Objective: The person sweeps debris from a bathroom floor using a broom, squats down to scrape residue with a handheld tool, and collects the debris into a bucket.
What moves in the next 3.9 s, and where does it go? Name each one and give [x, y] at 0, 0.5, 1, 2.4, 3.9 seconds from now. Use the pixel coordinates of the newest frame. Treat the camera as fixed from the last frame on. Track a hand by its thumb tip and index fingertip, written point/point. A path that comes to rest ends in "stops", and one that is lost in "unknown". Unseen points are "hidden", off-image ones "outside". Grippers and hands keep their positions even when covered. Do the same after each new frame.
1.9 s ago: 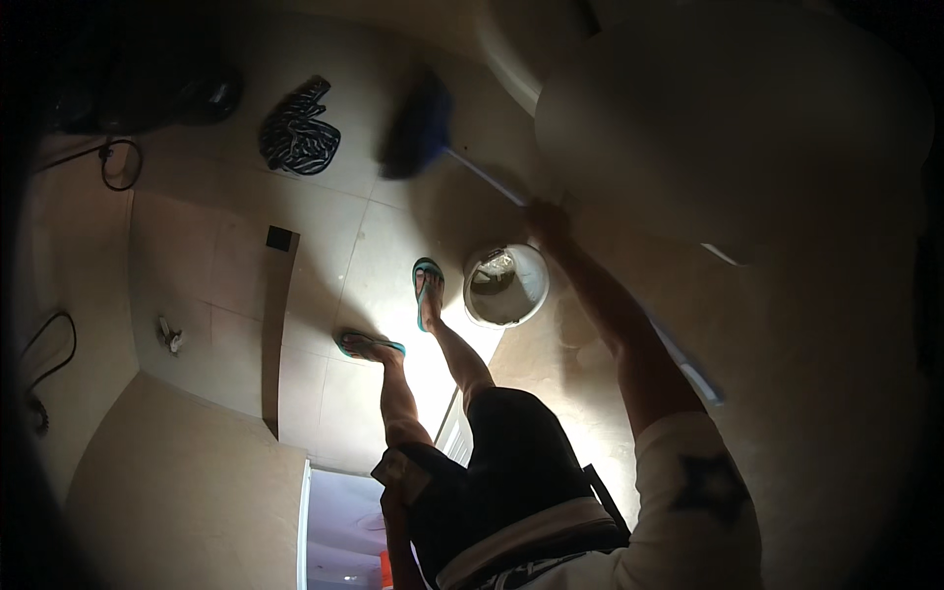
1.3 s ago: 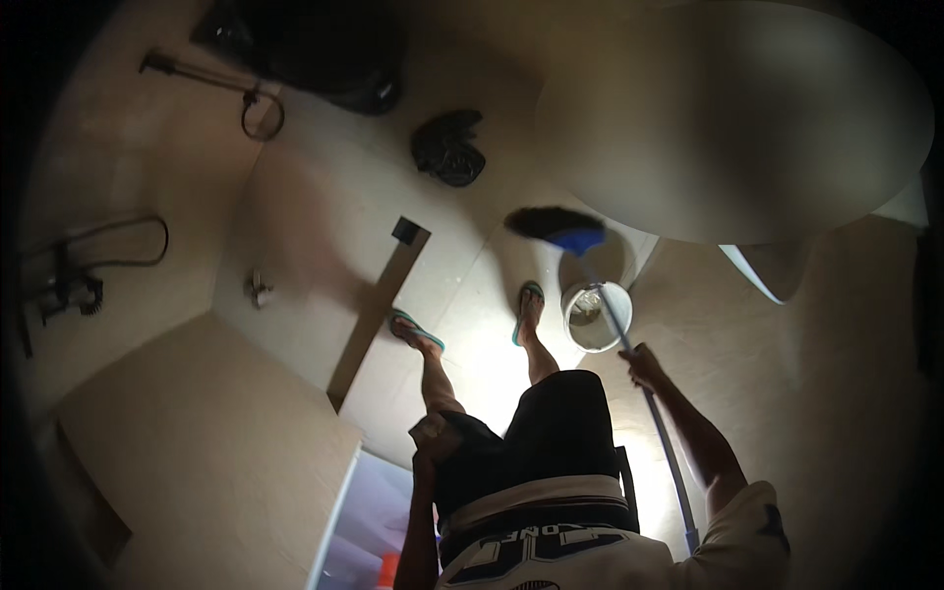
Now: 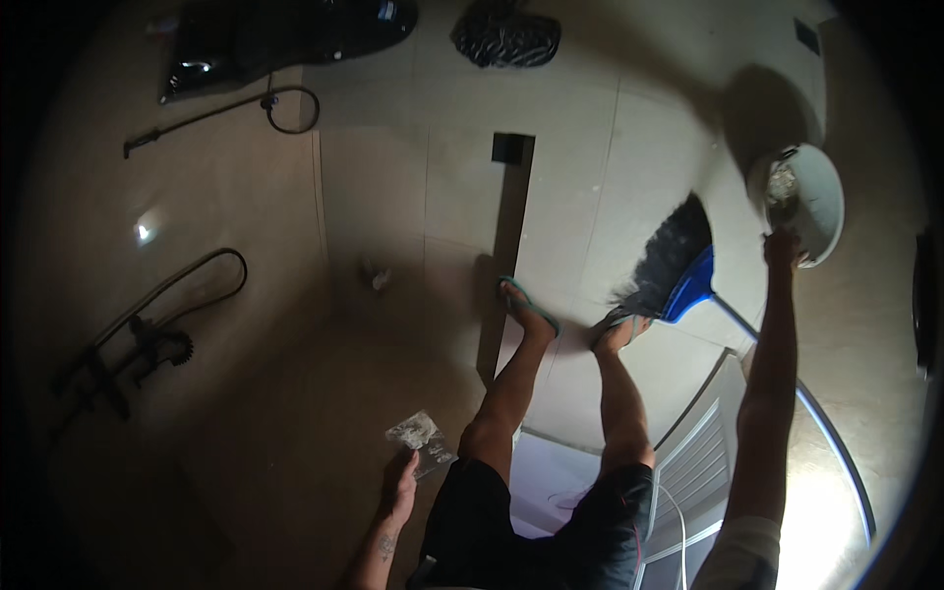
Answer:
white plastic bucket: [797, 204] [738, 189] [442, 176] [381, 159] [381, 159]
flat metal scraper: [419, 442] [449, 437] hidden [374, 229] [381, 236]
crumpled white paper scrap: [379, 279] [379, 279] [379, 279] [379, 279] [360, 267]
left hand: [411, 444]/[422, 445] [441, 441]/[456, 438] [358, 253]/[367, 245] [413, 261]/[408, 272] [382, 245]/[372, 251]
right hand: [764, 237]/[775, 231] [753, 208]/[757, 192] [444, 161]/[436, 156] [366, 225]/[365, 221] [378, 236]/[381, 235]

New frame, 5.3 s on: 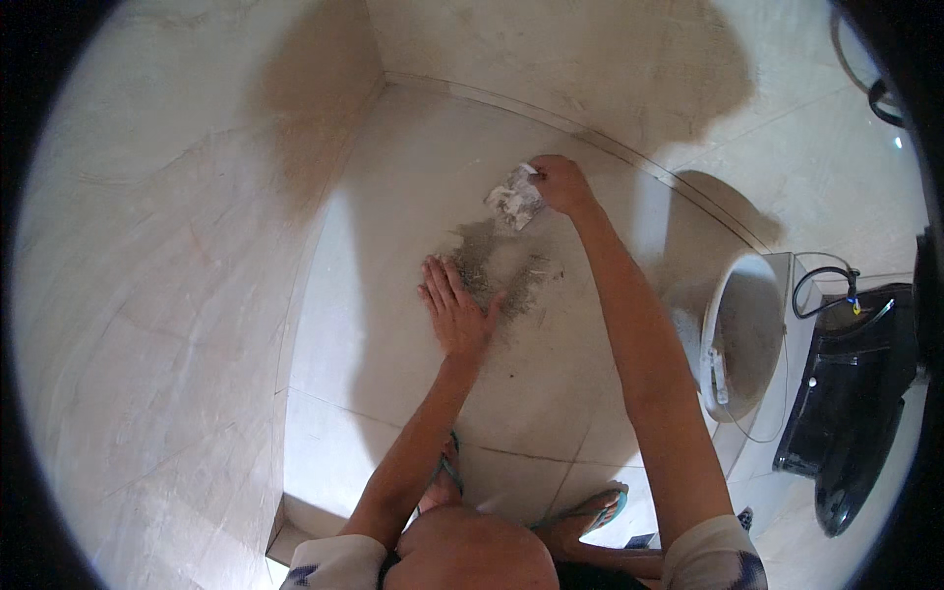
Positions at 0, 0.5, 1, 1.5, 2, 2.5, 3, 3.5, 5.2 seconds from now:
flat metal scraper: [516, 198] [493, 268] [580, 291] [769, 342] [615, 231] [529, 287] [524, 313] [786, 332] [728, 317]
small yellow stick: hidden hidden [548, 297] [748, 347] [718, 352] [718, 352] [718, 352] [718, 352] hidden
left hand: [501, 292]/[442, 260] [492, 274]/[452, 247] [367, 283]/[377, 229] [422, 323]/[405, 282] [468, 314]/[422, 284] [529, 306]/[487, 273] [438, 300]/[411, 255] [418, 333]/[396, 285] [385, 323]/[368, 279]
right hand: [532, 177]/[533, 166] [499, 264]/[497, 248] [609, 279]/[598, 276] [790, 349]/[795, 341] [638, 221]/[645, 213] [551, 280]/[550, 265] [551, 304]/[546, 303] [812, 338]/[807, 333] [758, 314]/[749, 309]

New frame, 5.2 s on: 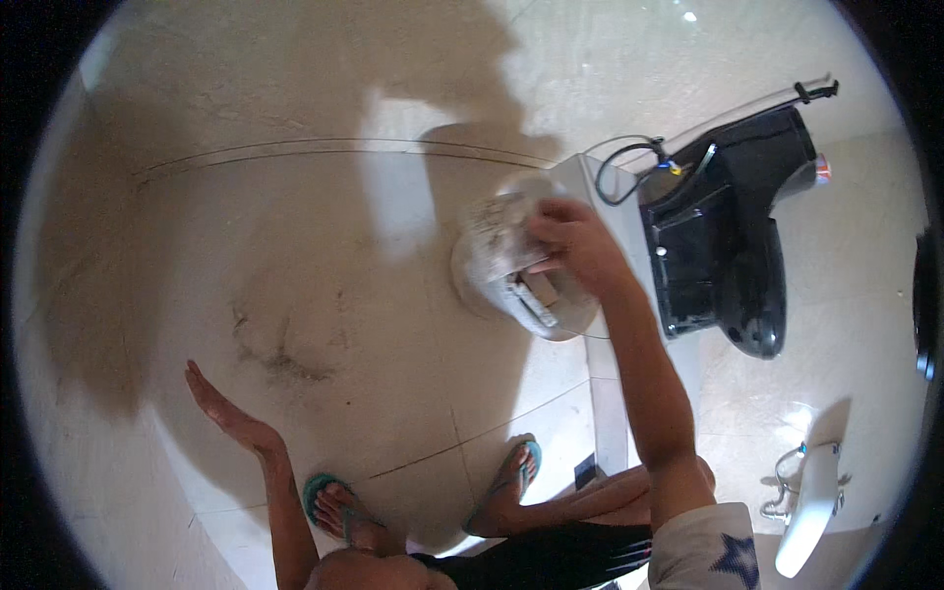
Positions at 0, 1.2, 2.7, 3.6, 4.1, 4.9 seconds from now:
flat metal scraper: [503, 236] [293, 303] [604, 228] [456, 209] [429, 219] [352, 247]
left hand: [211, 403]/[185, 372] [251, 371]/[219, 349] [256, 399]/[226, 360] [292, 367]/[255, 335] stops
right hand: [530, 218]/[525, 218] [304, 280]/[293, 271] [623, 226]/[628, 219] [464, 192]/[470, 189] [443, 206]/[450, 196] [374, 225]/[371, 209]

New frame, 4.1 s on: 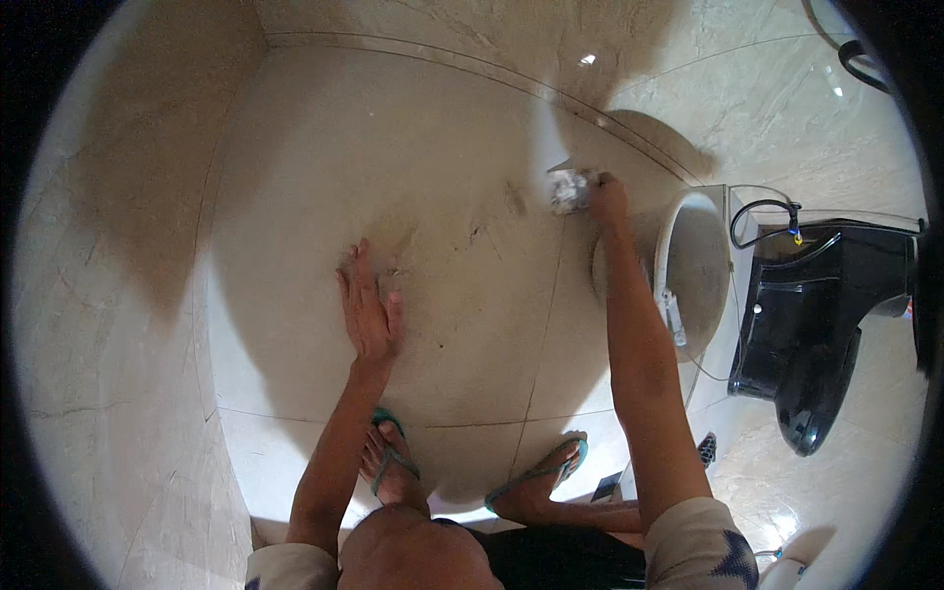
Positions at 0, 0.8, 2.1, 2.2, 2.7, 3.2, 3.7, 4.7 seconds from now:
flat metal scraper: [569, 190] [492, 191] [399, 250] [378, 197] [475, 201] [416, 222] [506, 283] [649, 290]
left hand: [398, 292]/[363, 246] [402, 291]/[362, 246] [320, 341]/[293, 295] [327, 341]/[299, 295] [363, 322]/[329, 279] [381, 314]/[351, 271] [403, 311]/[377, 263] [266, 316]/[275, 265]
right hand: [588, 184]/[596, 177] [524, 177]/[524, 160] [409, 215]/[389, 197] [390, 190]/[373, 172] [488, 191]/[489, 178] [428, 208]/[424, 192] [529, 277]/[534, 269] [679, 300]/[666, 294]

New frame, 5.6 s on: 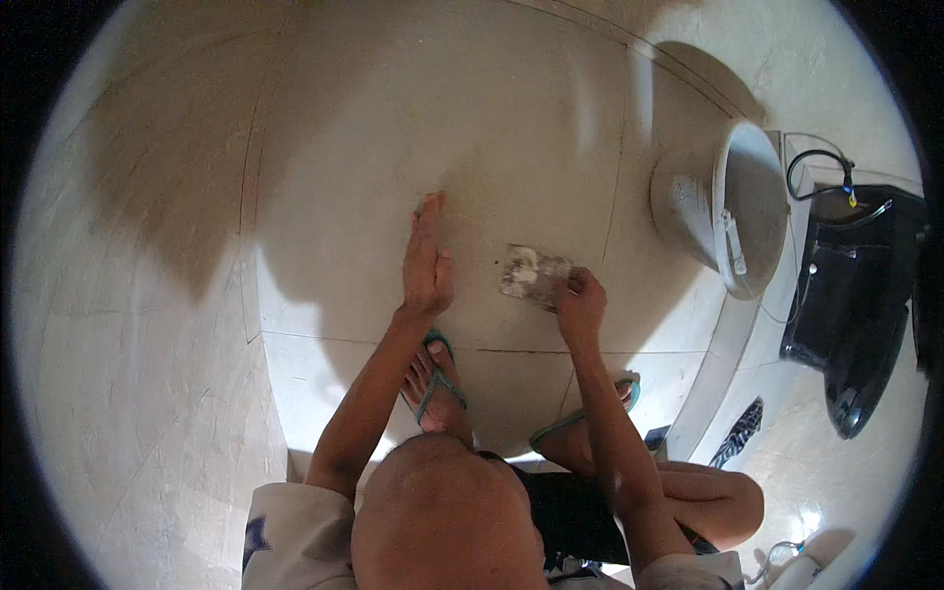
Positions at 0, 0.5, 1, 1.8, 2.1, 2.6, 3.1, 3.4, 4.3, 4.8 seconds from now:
flat metal scraper: [535, 276] [458, 265] [806, 237] [540, 213] [462, 216] [676, 208] [813, 168] [556, 172] [807, 189] [852, 203]
left hand: [452, 245]/[429, 196] [377, 244]/[370, 186] [344, 236]/[332, 189] [440, 224]/[408, 179] [467, 222]/[433, 172] [303, 241]/[297, 182] [370, 232]/[344, 200] [414, 220]/[384, 179] [294, 246]/[296, 192] [643, 195]/[600, 169]
right hand: [557, 276]/[561, 272] [484, 260]/[485, 260] [810, 252]/[805, 246] [567, 206]/[572, 199] [475, 218]/[478, 211] [710, 217]/[700, 211] [815, 191]/[819, 188] [581, 163]/[586, 154] [817, 205]/[806, 194] [870, 223]/[873, 220]

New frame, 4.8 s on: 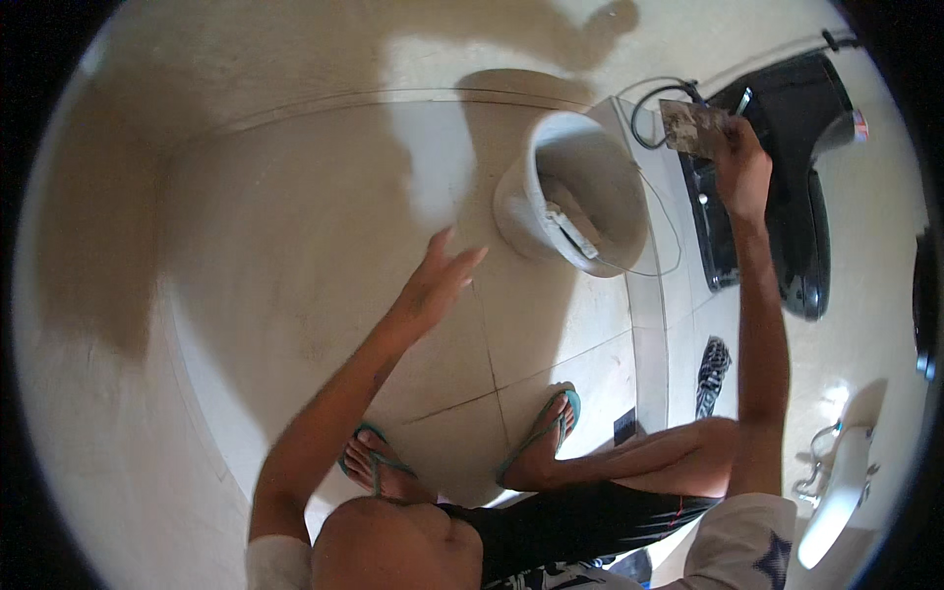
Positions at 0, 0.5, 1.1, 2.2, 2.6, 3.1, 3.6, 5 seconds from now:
blue broom with black bristles: hidden hidden outside outside outside outside outside [503, 224]
white plastic bucket: [575, 195] [611, 239] [619, 383] [631, 382] stops
flat metal scraper: [695, 130] [759, 243] [783, 343] [736, 389] [648, 453] [361, 430] outside hidden
left hand: [472, 249]/[441, 236] [566, 233]/[557, 234] [585, 398]/[575, 389] [635, 317]/[480, 98] [703, 531]/[619, 523] [347, 531]/[282, 468] outside unknown
right hand: [722, 136]/[725, 130] [779, 253]/[782, 251] [788, 357]/[786, 350] outside outside outside unknown

